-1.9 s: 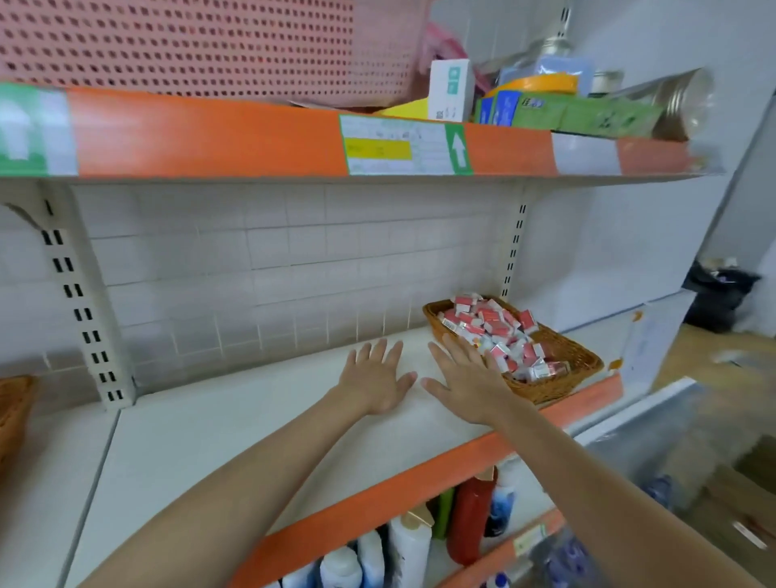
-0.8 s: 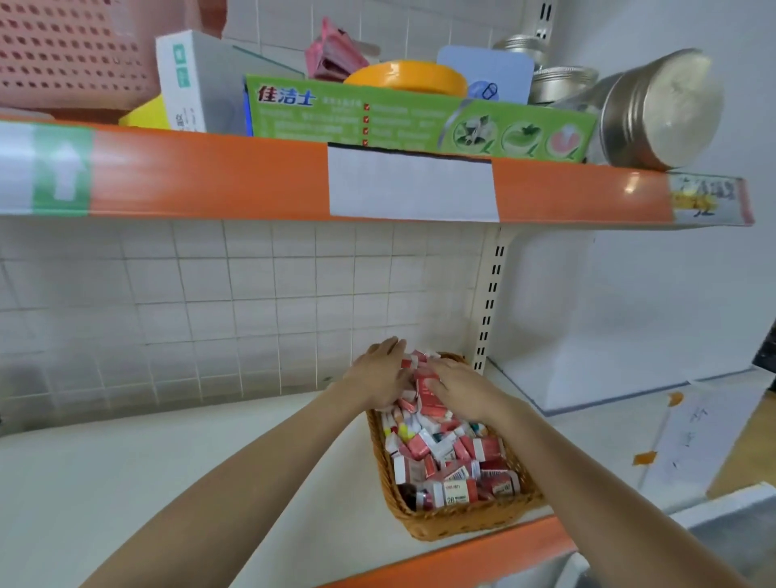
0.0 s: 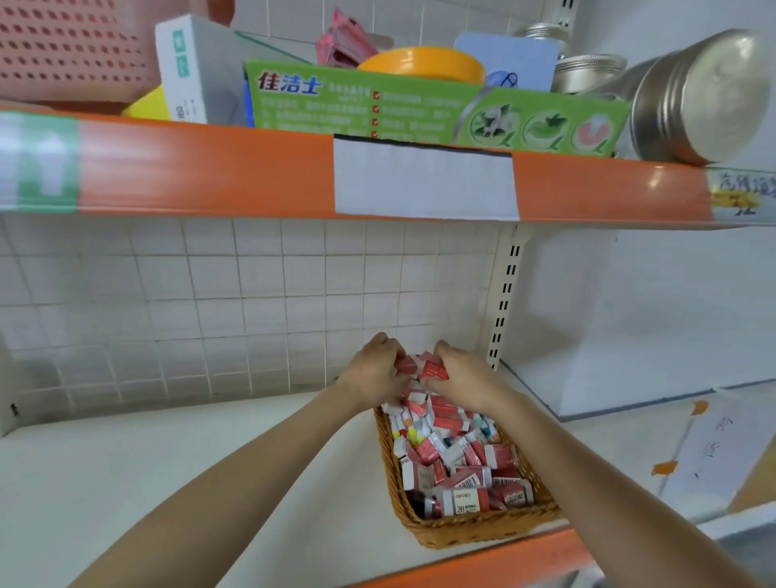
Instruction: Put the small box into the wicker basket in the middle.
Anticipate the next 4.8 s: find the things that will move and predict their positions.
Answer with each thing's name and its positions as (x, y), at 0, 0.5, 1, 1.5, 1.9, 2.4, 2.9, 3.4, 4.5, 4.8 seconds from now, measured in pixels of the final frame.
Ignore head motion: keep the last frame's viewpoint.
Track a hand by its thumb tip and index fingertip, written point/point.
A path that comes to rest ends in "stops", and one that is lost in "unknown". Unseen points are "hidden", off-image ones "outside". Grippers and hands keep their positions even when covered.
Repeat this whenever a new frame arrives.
small red and white box: (405, 365) (287, 435) outside outside outside outside outside outside outside outside
small red and white box: (434, 370) (319, 431) (34, 532) outside outside outside outside outside outside outside
left hand: (404, 369)/(401, 354) (293, 441)/(286, 423) outside outside outside outside outside outside outside outside
right hand: (419, 376)/(433, 361) (302, 439)/(305, 420) outside/(25, 523) outside outside outside outside outside outside outside

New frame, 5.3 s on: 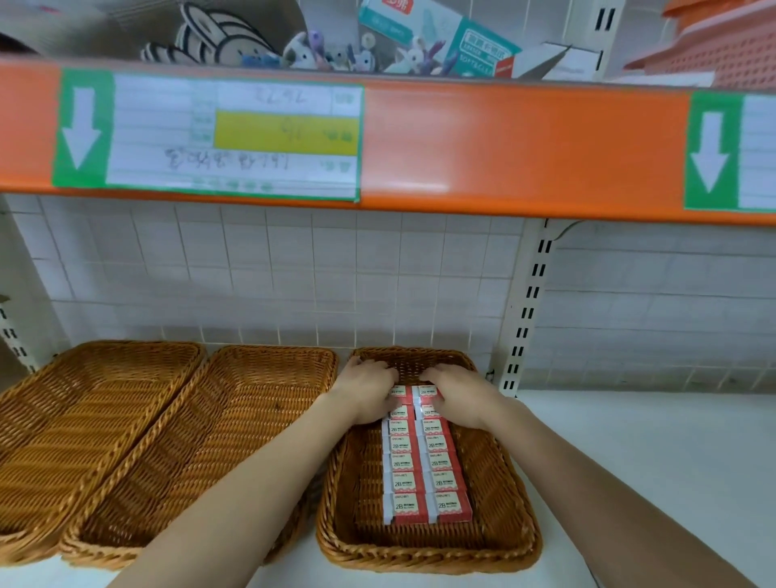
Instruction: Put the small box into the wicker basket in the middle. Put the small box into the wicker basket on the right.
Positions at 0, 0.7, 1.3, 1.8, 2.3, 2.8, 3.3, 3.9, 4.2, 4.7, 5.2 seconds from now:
small red and white box: hidden hidden hidden hidden hidden hidden hidden outside outside (670, 504) (453, 442)
small red and white box: hidden hidden hidden hidden hidden hidden hidden outside outside (727, 521) (516, 431)
left hand: (402, 393)/(395, 378) (523, 450)/(499, 386) outside outside outside outside outside outside outside (669, 491)/(651, 493) (451, 435)/(440, 421)
right hand: (428, 395)/(417, 380) (533, 475)/(523, 407) outside outside outside outside outside outside outside (736, 540)/(698, 497) (515, 446)/(495, 414)

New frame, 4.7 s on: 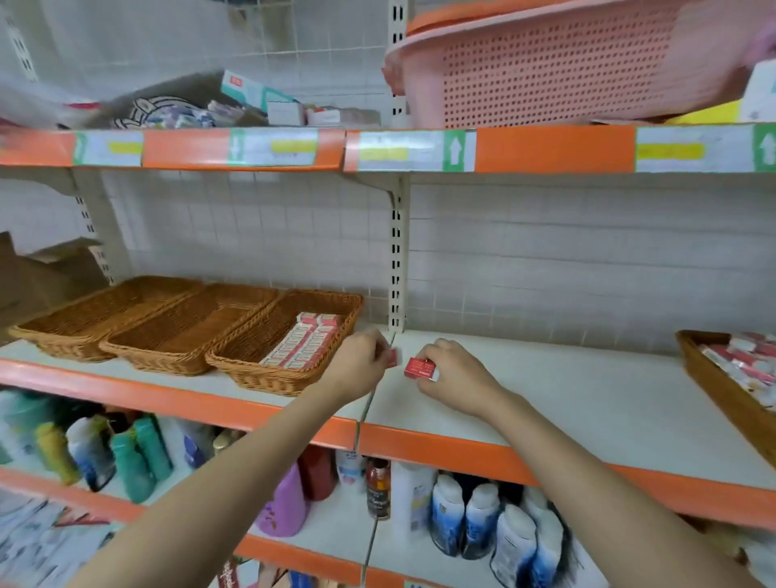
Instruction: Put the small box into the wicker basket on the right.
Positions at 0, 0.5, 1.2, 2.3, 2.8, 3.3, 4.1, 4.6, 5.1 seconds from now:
small red and white box: (392, 358) (292, 323) (298, 323) (299, 335) (297, 337) (304, 318) stops
small red and white box: (421, 369) (334, 323) (319, 328) (323, 337) (326, 334) (325, 322) stops
left hand: (389, 348)/(384, 352) (288, 317)/(285, 310) (294, 315)/(295, 314) (294, 328)/(299, 326) (291, 335)/(311, 329) (301, 313)/(300, 311) (300, 318)/(307, 310) (295, 337)/(302, 311) (343, 372)/(338, 333)
right hand: (414, 374)/(414, 358) (324, 326)/(326, 313) (304, 326)/(311, 319) (309, 334)/(314, 317) (313, 332)/(320, 316) (319, 316)/(322, 310) (315, 317)/(319, 316) (296, 337)/(311, 317) (343, 382)/(365, 344)

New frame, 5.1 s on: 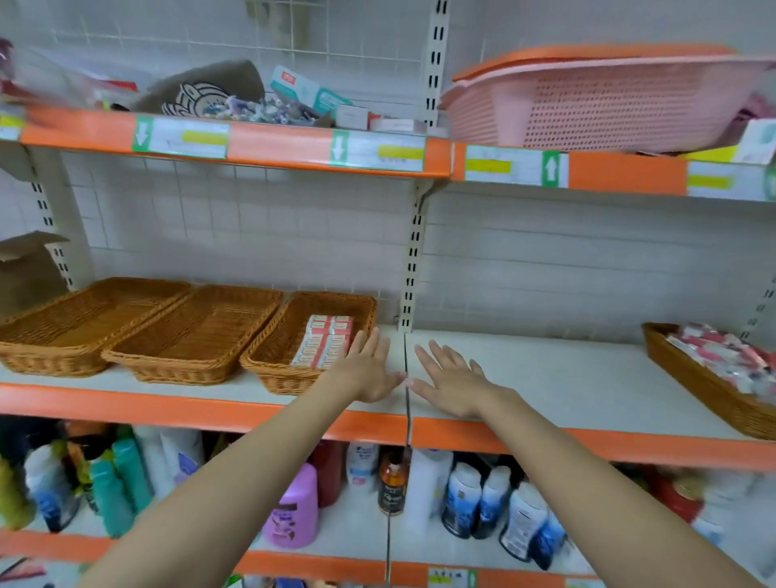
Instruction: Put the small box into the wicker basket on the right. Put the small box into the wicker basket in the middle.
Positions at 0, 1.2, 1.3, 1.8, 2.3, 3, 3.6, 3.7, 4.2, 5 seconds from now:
small red and white box: hidden hidden hidden hidden hidden (654, 341) (485, 352) (453, 351) (327, 340) (318, 338)
small red and white box: hidden hidden hidden hidden hidden (672, 344) (510, 356) (477, 358) (363, 334) (337, 343)
left hand: (403, 370)/(386, 333) (704, 367)/(679, 335) (718, 363)/(695, 331) (733, 343)/(704, 316) (708, 330)/(692, 336) (662, 344)/(654, 343) (496, 353)/(485, 355) (464, 352)/(453, 358) (335, 340)/(331, 340) (323, 334)/(319, 333)
right hand: (409, 379)/(417, 343) (706, 367)/(714, 343) (725, 365)/(731, 340) (742, 349)/(737, 324) (715, 339)/(710, 334) (681, 344)/(673, 331) (518, 359)/(508, 344) (484, 362)/(473, 345) (361, 337)/(355, 317) (330, 341)/(331, 328)

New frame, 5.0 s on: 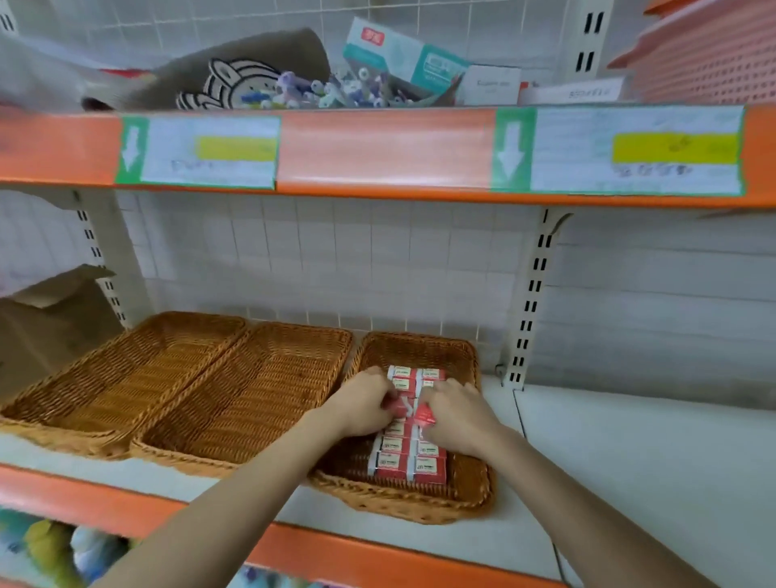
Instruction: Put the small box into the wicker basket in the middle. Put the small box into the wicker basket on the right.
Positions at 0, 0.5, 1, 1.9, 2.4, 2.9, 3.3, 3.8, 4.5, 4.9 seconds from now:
small red and white box: (424, 413) (435, 398) (431, 420) (436, 396) (430, 401) stops
left hand: (406, 404)/(400, 398) (391, 387)/(399, 381) (407, 406)/(398, 405) (402, 412)/(409, 389) (399, 392)/(401, 376) (406, 395)/(407, 381) (409, 434)/(403, 412) (542, 543)/(502, 455) outside/(762, 422) outside
right hand: (417, 416)/(416, 392) (414, 402)/(427, 387) (420, 422)/(419, 394) (431, 398)/(434, 370) (431, 399)/(423, 377) (426, 391)/(424, 392) (418, 437)/(423, 397) (547, 579)/(543, 485) outside outside

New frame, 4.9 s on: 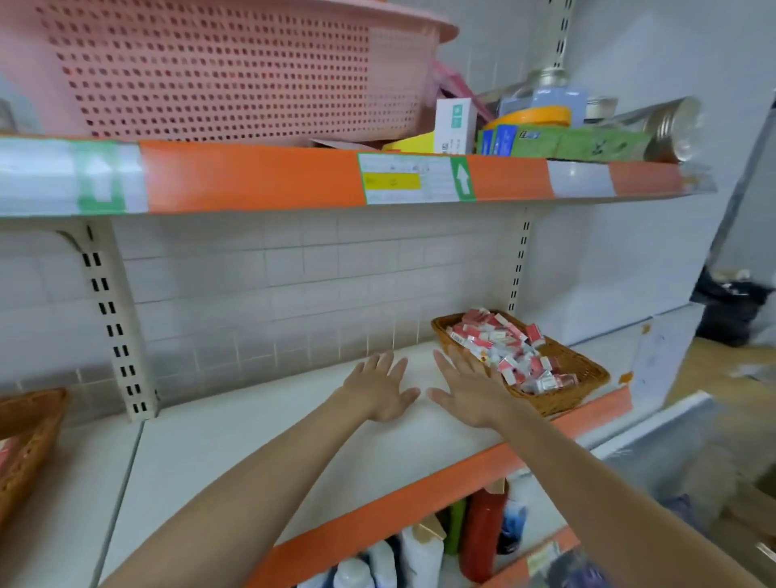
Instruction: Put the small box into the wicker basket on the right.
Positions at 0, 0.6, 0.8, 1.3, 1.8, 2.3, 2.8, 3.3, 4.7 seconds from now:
small red and white box: hidden hidden hidden hidden (398, 373) (179, 471) outside outside outside
small red and white box: hidden hidden hidden hidden (424, 353) (244, 445) (10, 493) outside outside
left hand: (417, 386)/(403, 352) (494, 345)/(470, 320) (478, 344)/(466, 324) (475, 349)/(463, 341) (415, 385)/(395, 378) (189, 476)/(178, 448) outside outside outside
right hand: (427, 386)/(436, 347) (498, 341)/(494, 318) (484, 332)/(474, 315) (484, 333)/(467, 326) (429, 356)/(410, 339) (248, 452)/(221, 424) (11, 501)/outside outside outside

